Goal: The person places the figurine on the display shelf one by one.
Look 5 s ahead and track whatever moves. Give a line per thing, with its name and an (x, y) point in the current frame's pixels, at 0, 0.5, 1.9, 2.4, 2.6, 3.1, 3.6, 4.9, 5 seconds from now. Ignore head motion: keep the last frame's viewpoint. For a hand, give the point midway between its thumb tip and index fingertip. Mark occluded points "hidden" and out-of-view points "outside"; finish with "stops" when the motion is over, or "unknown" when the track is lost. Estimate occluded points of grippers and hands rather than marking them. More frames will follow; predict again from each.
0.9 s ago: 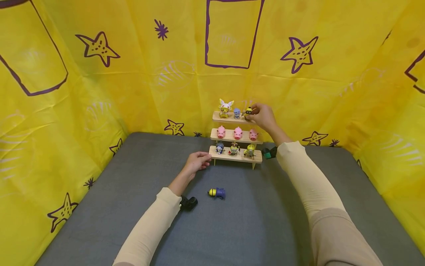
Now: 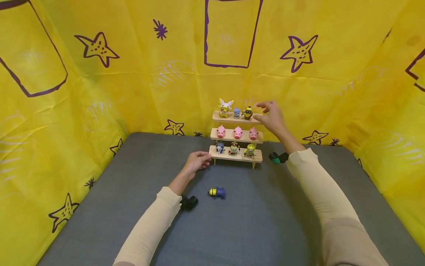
yellow and blue minion figurine: (217, 192) (217, 192) (217, 193) (213, 189) (213, 189) (218, 185) (225, 164) (258, 117) (260, 115)
right hand: (254, 111) (248, 122) (213, 198) (214, 194) (213, 193) (215, 189) (222, 167) (258, 116) (260, 114)

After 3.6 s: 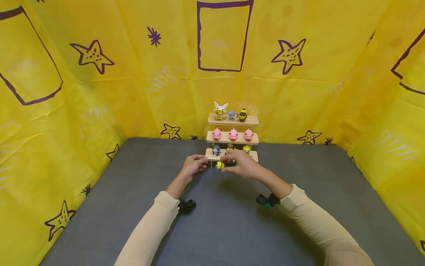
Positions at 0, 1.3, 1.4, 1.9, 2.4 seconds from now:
yellow and blue minion figurine: (221, 166) (252, 118) stops
right hand: (218, 168) (252, 117) (254, 115) stops

